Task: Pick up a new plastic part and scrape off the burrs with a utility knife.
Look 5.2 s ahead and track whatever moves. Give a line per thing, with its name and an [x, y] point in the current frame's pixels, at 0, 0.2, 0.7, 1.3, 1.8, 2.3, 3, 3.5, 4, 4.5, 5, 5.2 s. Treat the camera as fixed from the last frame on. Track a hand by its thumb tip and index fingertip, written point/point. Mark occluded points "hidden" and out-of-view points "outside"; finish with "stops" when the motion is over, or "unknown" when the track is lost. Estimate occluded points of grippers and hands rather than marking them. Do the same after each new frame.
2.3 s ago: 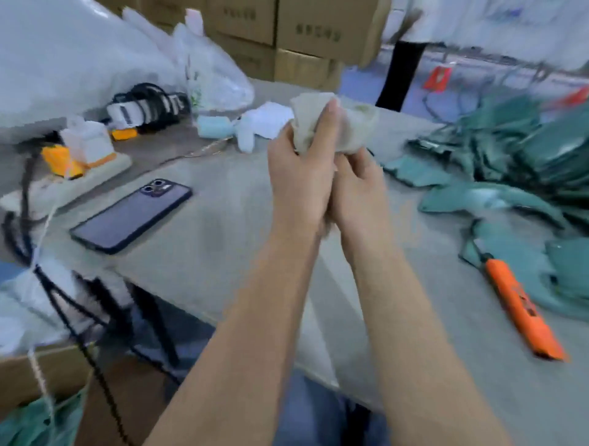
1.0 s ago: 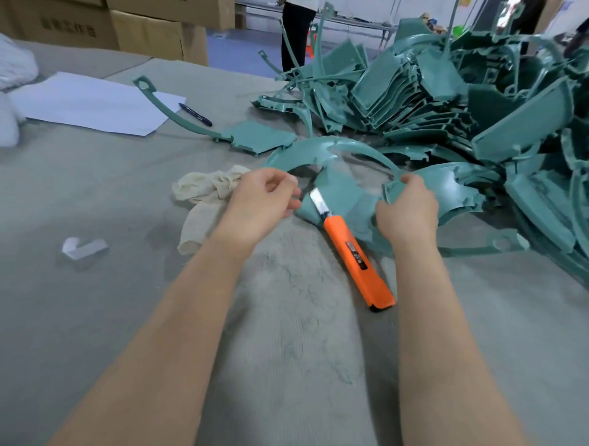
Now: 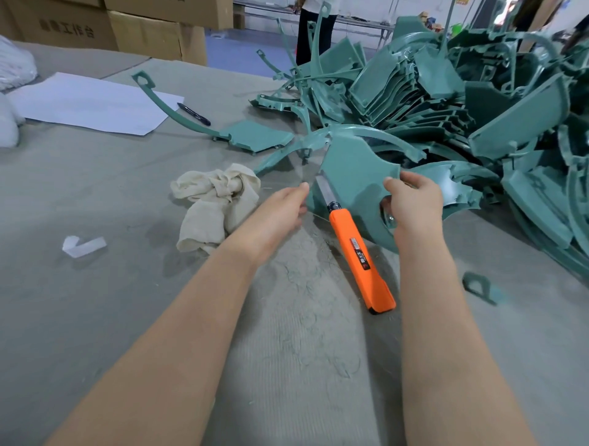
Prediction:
green plastic part with curved arm: [359, 182] [367, 168] [362, 163] [326, 172] [262, 133] [242, 136] [258, 168] [254, 176] [256, 167] [256, 157] [238, 153] [174, 130]
orange utility knife: [357, 250] [357, 250] [357, 250] [357, 250] [357, 250] [355, 271] [394, 167] [388, 169] [325, 180] [317, 182] [294, 195] [340, 211]
left hand: [308, 188]/[304, 191] [300, 170]/[305, 175] [285, 166]/[286, 163] [317, 163]/[324, 158] [243, 134]/[256, 124] [229, 136]/[232, 134] [214, 169]/[224, 169] [212, 173]/[220, 175] [221, 170]/[230, 170] [237, 162]/[241, 163] [220, 154]/[226, 152] [169, 132]/[165, 129]
right hand: [387, 181]/[386, 175] [402, 165]/[398, 159] [397, 165]/[393, 159] [366, 148]/[355, 141] [352, 170]/[349, 158] [321, 263]/[354, 256] [400, 134]/[395, 188] [391, 133]/[382, 193] [313, 155]/[337, 204] [306, 154]/[325, 204] [282, 163]/[291, 207] [328, 180]/[333, 209]

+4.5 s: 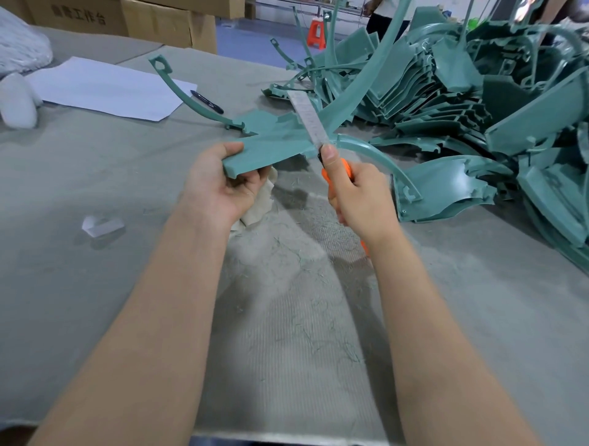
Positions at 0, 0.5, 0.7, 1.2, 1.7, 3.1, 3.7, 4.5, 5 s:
green plastic part with curved arm: [274, 143] [257, 138] [197, 112] [227, 120] [234, 125] [282, 151] [273, 142] [285, 130] [280, 130]
orange utility knife: [335, 169] [311, 181] [354, 201] [356, 200] [360, 194] [383, 164] [341, 171] [351, 172] [301, 187]
left hand: [252, 149]/[257, 150] [236, 141]/[242, 138] [188, 116]/[185, 113] [214, 124]/[211, 118] [221, 129]/[219, 123] [247, 154]/[253, 156] [247, 146]/[254, 145] [260, 145]/[271, 134] [256, 149]/[270, 139]
right hand: [322, 142]/[339, 193] [299, 150]/[305, 195] [341, 170]/[346, 200] [322, 192]/[354, 217] [342, 188]/[354, 180] [380, 128]/[376, 176] [324, 142]/[337, 185] [348, 130]/[356, 182] [281, 164]/[296, 203]

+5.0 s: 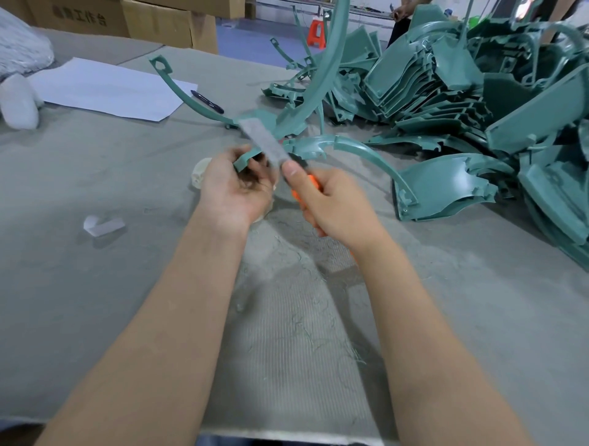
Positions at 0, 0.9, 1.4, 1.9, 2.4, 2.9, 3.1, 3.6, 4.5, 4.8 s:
orange utility knife: [302, 186] [352, 169] [314, 183] [344, 172] [344, 172] [295, 191] [286, 198] [332, 173] [289, 186] [325, 176]
left hand: [257, 148]/[271, 139] [265, 147]/[277, 140] [255, 145]/[269, 136] [261, 147]/[273, 135] [262, 146]/[277, 136] [253, 142]/[269, 127] [252, 140]/[268, 124] [263, 140]/[273, 134] [256, 141]/[261, 135] [268, 139]/[280, 132]
right hand: [282, 163]/[297, 202] [345, 130]/[355, 181] [296, 156]/[311, 198] [339, 132]/[347, 181] [337, 134]/[350, 184] [276, 166]/[297, 209] [258, 177]/[289, 214] [327, 130]/[327, 182] [272, 156]/[290, 202] [315, 136]/[329, 186]

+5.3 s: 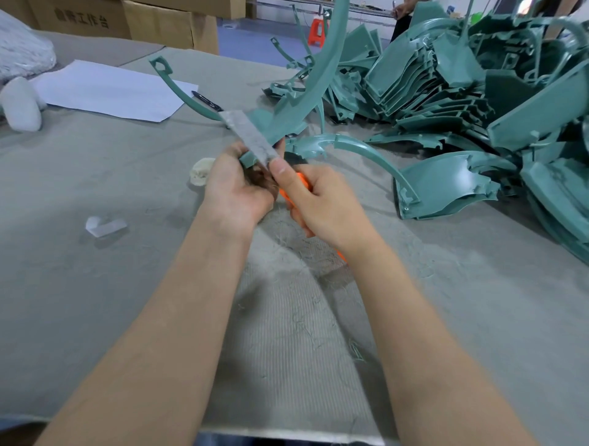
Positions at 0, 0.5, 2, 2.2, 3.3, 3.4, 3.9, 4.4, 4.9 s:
green plastic part with curved arm: [278, 124] [272, 125] [263, 109] [283, 114] [338, 168] [338, 171] [333, 174] [333, 192] [297, 142]
orange utility knife: [289, 187] [333, 171] [364, 217] [365, 218] [323, 229] [320, 234] [310, 231] [287, 244] [288, 200]
left hand: [261, 139]/[271, 130] [256, 136]/[267, 134] [244, 115]/[253, 112] [260, 116]/[269, 115] [312, 155]/[337, 162] [312, 157]/[336, 164] [310, 159]/[328, 166] [317, 175]/[329, 182] [273, 139]/[285, 140]
right hand: [273, 156]/[296, 201] [320, 132]/[323, 178] [335, 209]/[339, 212] [334, 206]/[339, 206] [373, 179]/[377, 172] [373, 183]/[385, 173] [394, 182]/[390, 189] [423, 162]/[407, 177] [369, 160]/[347, 186]

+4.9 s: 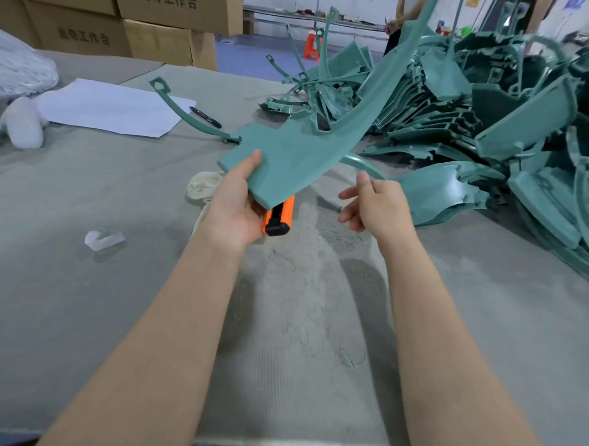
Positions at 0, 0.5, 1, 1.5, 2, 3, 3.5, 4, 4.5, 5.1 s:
green plastic part with curved arm: [290, 156] [279, 144] [260, 145] [275, 139] [272, 141] [249, 143] [243, 139] [289, 129] [272, 152] [273, 156]
orange utility knife: [283, 211] [368, 182] [353, 164] [338, 167] [323, 172] [310, 173] [323, 170] [355, 177] [373, 160] [344, 165]
left hand: [267, 153]/[278, 154] [260, 133]/[273, 133] [248, 147]/[250, 148] [258, 153]/[267, 149] [255, 154]/[270, 149] [241, 140]/[255, 135] [237, 137]/[247, 137] [288, 120]/[303, 129] [258, 157]/[260, 154] [268, 169]/[276, 158]
right hand: [360, 172]/[340, 197] [357, 170]/[350, 181] [363, 144]/[349, 179] [342, 154]/[339, 189] [322, 163]/[317, 192] [284, 190]/[290, 195] [304, 192]/[306, 198] [327, 170]/[329, 166] [371, 139]/[353, 176] [341, 148]/[345, 184]

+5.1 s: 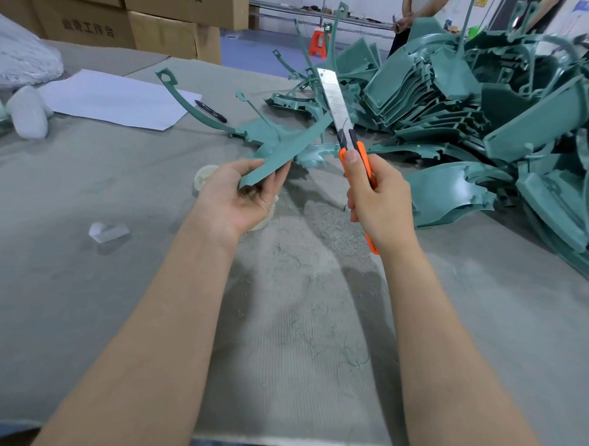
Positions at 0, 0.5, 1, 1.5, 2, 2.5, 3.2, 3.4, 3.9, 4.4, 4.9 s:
green plastic part with curved arm: [281, 152] [274, 142] [279, 146] [284, 149] [289, 149] [263, 139] [285, 149] [283, 153] [277, 138] [253, 116] [308, 121]
orange utility knife: [352, 162] [285, 184] [358, 166] [359, 166] [362, 168] [356, 174] [354, 170] [347, 170] [273, 213] [352, 194] [346, 220]
left hand: [275, 164]/[283, 153] [248, 162]/[264, 153] [269, 163]/[281, 146] [275, 164]/[291, 150] [275, 165]/[292, 151] [261, 154]/[269, 140] [277, 165]/[292, 150] [278, 163]/[296, 153] [257, 162]/[279, 148] [249, 136]/[257, 133] [288, 144]/[313, 141]
right hand: [350, 144]/[352, 182] [278, 183]/[293, 208] [360, 143]/[351, 182] [359, 140]/[347, 184] [368, 143]/[355, 187] [356, 163]/[341, 175] [362, 147]/[349, 183] [354, 147]/[345, 186] [265, 193]/[279, 225] [334, 174]/[334, 194] [319, 205]/[317, 203]

